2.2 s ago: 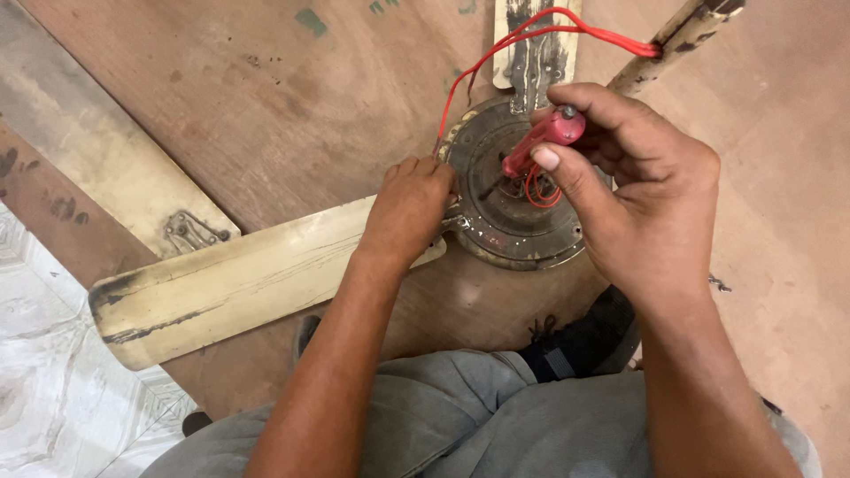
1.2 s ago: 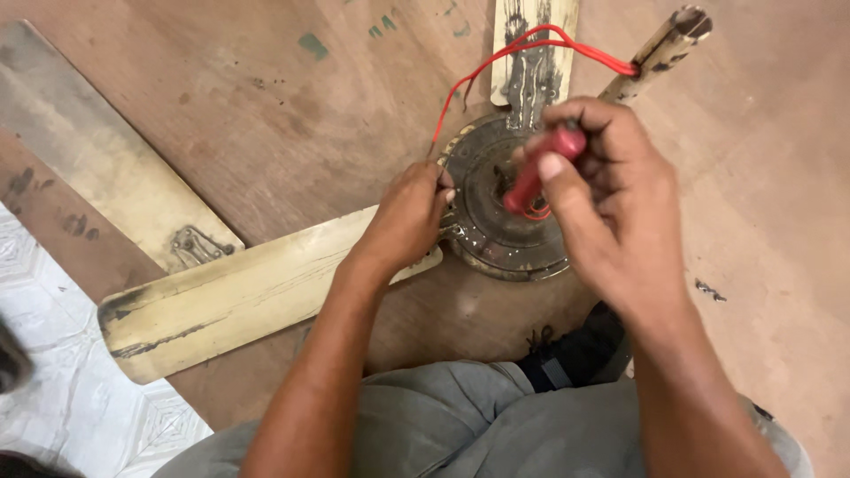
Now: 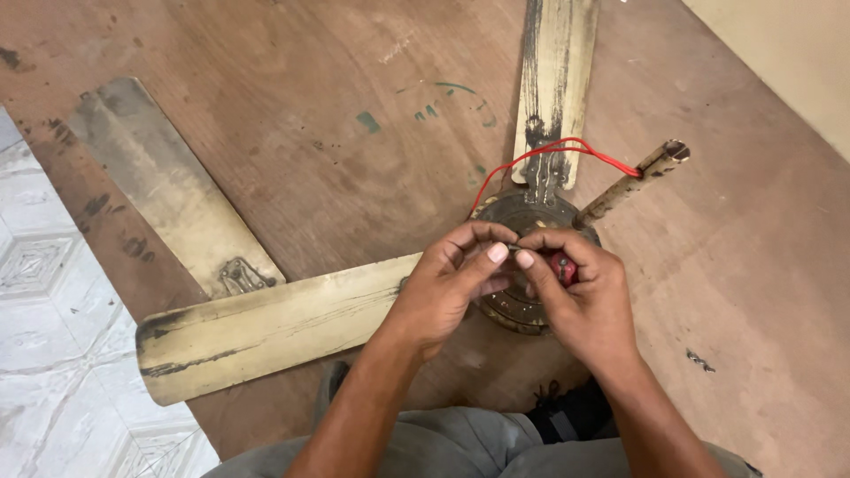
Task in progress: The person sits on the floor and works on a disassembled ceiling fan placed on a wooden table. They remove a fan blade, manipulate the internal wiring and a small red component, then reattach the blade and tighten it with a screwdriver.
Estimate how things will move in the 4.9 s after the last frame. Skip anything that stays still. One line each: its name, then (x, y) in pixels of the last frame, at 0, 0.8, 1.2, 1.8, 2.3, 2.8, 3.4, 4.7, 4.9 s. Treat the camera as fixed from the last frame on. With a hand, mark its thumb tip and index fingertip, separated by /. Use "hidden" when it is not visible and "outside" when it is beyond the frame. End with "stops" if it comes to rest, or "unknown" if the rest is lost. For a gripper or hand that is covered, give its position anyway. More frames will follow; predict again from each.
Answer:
red-handled screwdriver: (562, 270) (559, 268) (560, 268) (561, 268) (723, 264) (821, 431) hidden hidden hidden
cream fan blade with gold ornament: (299, 321) (299, 321) (299, 321) (299, 321) (299, 321) (298, 331) (291, 329) (302, 333) (349, 310)
small metal screw: (513, 247) (512, 243) (513, 243) (511, 245) (651, 235) (717, 332) (706, 336) stops
left hand: (501, 245)/(510, 242) (501, 240)/(505, 234) (502, 245)/(506, 231) (502, 244)/(514, 241) (465, 276)/(450, 250) (433, 337)/(415, 238) (407, 304)/(416, 239) (484, 373)/(467, 324) (433, 333)/(422, 334)
right hand: (524, 256)/(522, 250) (517, 256)/(523, 242) (517, 256)/(520, 231) (519, 257)/(520, 238) (665, 246)/(666, 236) (721, 340)/(718, 334) (714, 367)/(726, 360) (547, 322)/(527, 311) (544, 310)/(526, 304)

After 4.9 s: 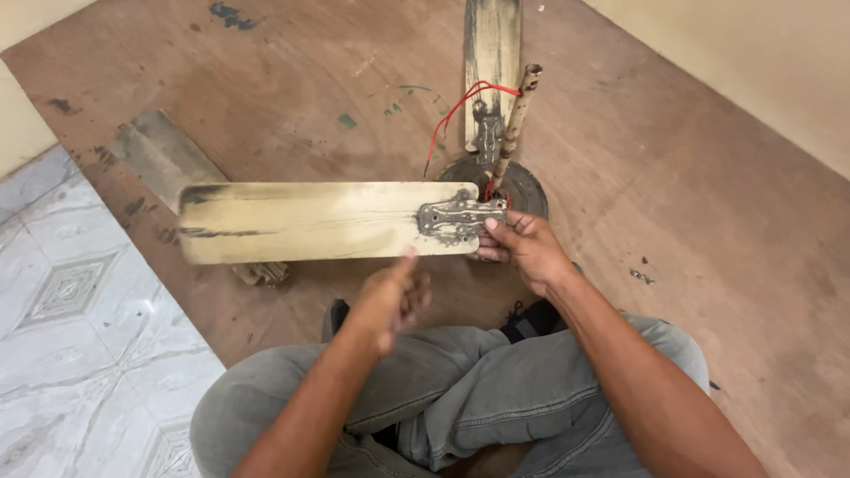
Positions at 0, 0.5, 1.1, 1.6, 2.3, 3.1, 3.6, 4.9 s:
cream fan blade with gold ornament: (339, 222) (295, 217) (290, 218) (282, 218) (285, 218) (268, 213) (287, 206) (290, 209)
left hand: (409, 254)/(403, 267) (352, 245)/(347, 232) (345, 244)/(342, 231) (338, 242)/(337, 231) (341, 241)/(339, 229) (358, 223)/(352, 201) (360, 226)/(354, 208) (358, 232)/(347, 215)
right hand: (489, 221)/(477, 222) (487, 228)/(476, 211) (487, 233)/(480, 215) (489, 234)/(483, 217) (490, 230)/(485, 211) (500, 221)/(497, 199) (505, 213)/(493, 212) (491, 229)/(482, 220)

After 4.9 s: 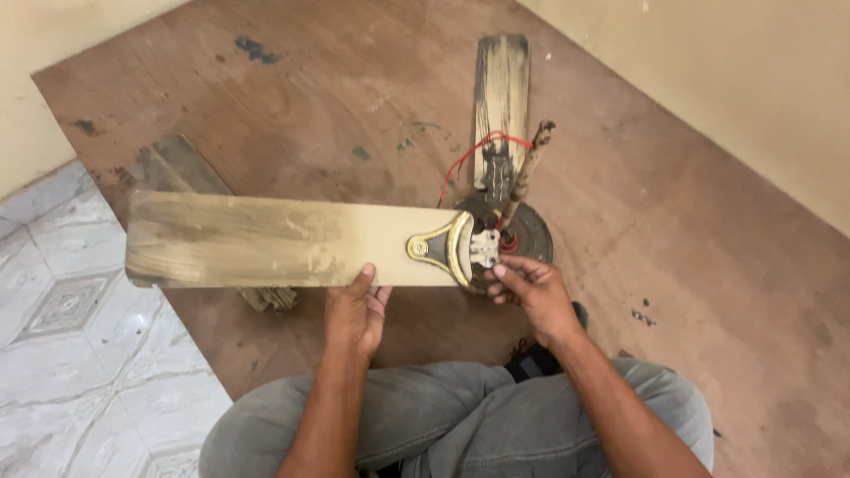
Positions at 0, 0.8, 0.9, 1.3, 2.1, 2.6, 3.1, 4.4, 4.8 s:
cream fan blade with gold ornament: (308, 243) (318, 252) (317, 252) (322, 251) (317, 247) (322, 253) (310, 254) (256, 182) (224, 211)
left hand: (370, 266)/(360, 249) (381, 271)/(367, 255) (382, 271)/(368, 256) (381, 272)/(367, 258) (384, 268)/(370, 255) (385, 273)/(372, 259) (389, 260)/(393, 246) (294, 239)/(271, 225) (249, 258)/(227, 247)
right hand: (500, 268)/(492, 259) (496, 274)/(486, 270) (495, 273)/(486, 270) (495, 269)/(488, 265) (499, 267)/(490, 264) (497, 269)/(490, 258) (493, 284)/(486, 275) (452, 314)/(442, 314) (447, 323)/(440, 317)

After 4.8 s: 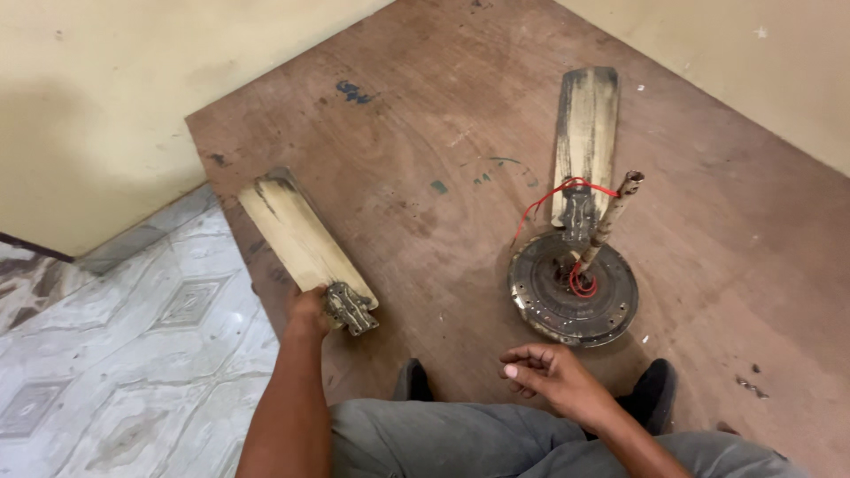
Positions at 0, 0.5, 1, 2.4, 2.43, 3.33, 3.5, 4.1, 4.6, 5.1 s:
red-handled screwdriver: hidden (764, 448) (764, 448) (764, 448) (764, 448) (764, 448) (764, 448) (764, 448) (764, 448) (639, 356)
left hand: (325, 287)/(308, 275) (372, 271)/(351, 254) (513, 300)/(512, 302) (441, 319)/(445, 317) (441, 320)/(445, 318) (442, 327)/(445, 322) (441, 326)/(446, 321) (442, 326)/(446, 321) (453, 326)/(458, 322) (479, 327)/(486, 333)
right hand: (509, 373)/(502, 363) (566, 308)/(578, 291) (574, 280)/(586, 254) (593, 261)/(601, 258) (593, 261)/(601, 258) (595, 256)/(609, 249) (596, 257)/(612, 253) (596, 257)/(607, 247) (797, 440)/(818, 407) outside

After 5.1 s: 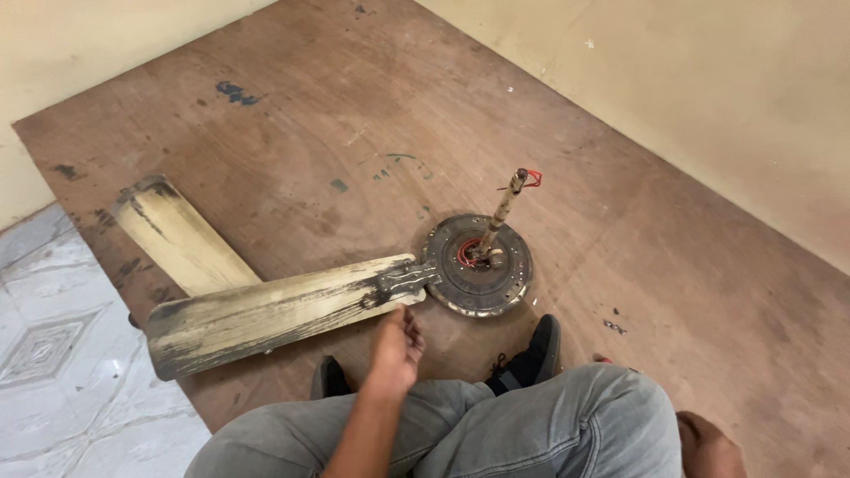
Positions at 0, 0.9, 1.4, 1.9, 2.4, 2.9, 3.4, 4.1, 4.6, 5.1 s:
red-handled screwdriver: (533, 309) (407, 229) (454, 249) (479, 250) (476, 254) (472, 254) (471, 256) (461, 262) stops
left hand: (400, 305)/(407, 310) (416, 240)/(417, 212) (439, 261)/(430, 227) (402, 292)/(405, 248) (397, 286)/(400, 248) stops
right hand: (678, 413)/(680, 404) (444, 264)/(438, 248) (443, 245)/(438, 218) (469, 236)/(472, 211) (464, 239)/(464, 217) (461, 243)/(457, 222) (460, 248)/(452, 226) (439, 247)/(440, 225) (441, 255)/(445, 235) (441, 250)/(448, 231)

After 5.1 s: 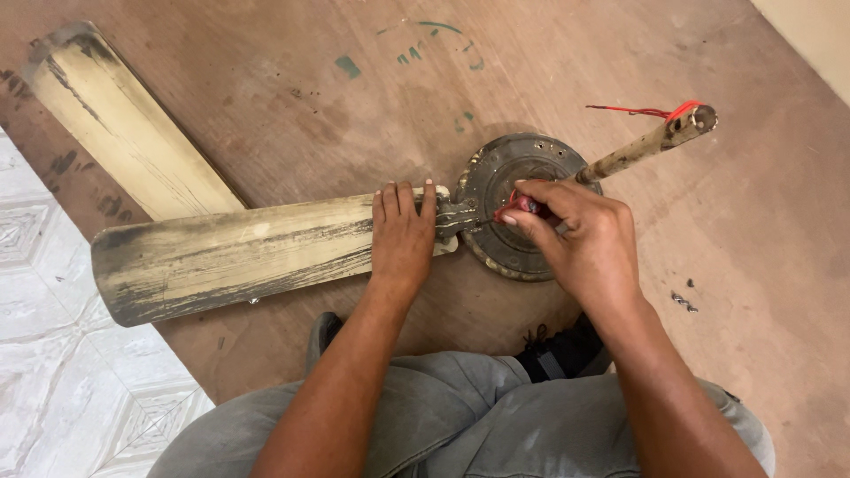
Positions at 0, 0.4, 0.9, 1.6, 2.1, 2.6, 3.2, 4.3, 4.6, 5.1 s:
red-handled screwdriver: (511, 208) (510, 208) (500, 217) (515, 214) (519, 211) (518, 213) (516, 217) (494, 224) (516, 217) (497, 221)
right hand: (506, 214)/(520, 184) (509, 211)/(518, 182) (499, 224)/(499, 195) (504, 221)/(519, 196) (511, 209)/(522, 196) (505, 219)/(520, 206) (522, 193)/(517, 194) (530, 186)/(517, 222) (571, 172)/(547, 203) (530, 179)/(517, 213)

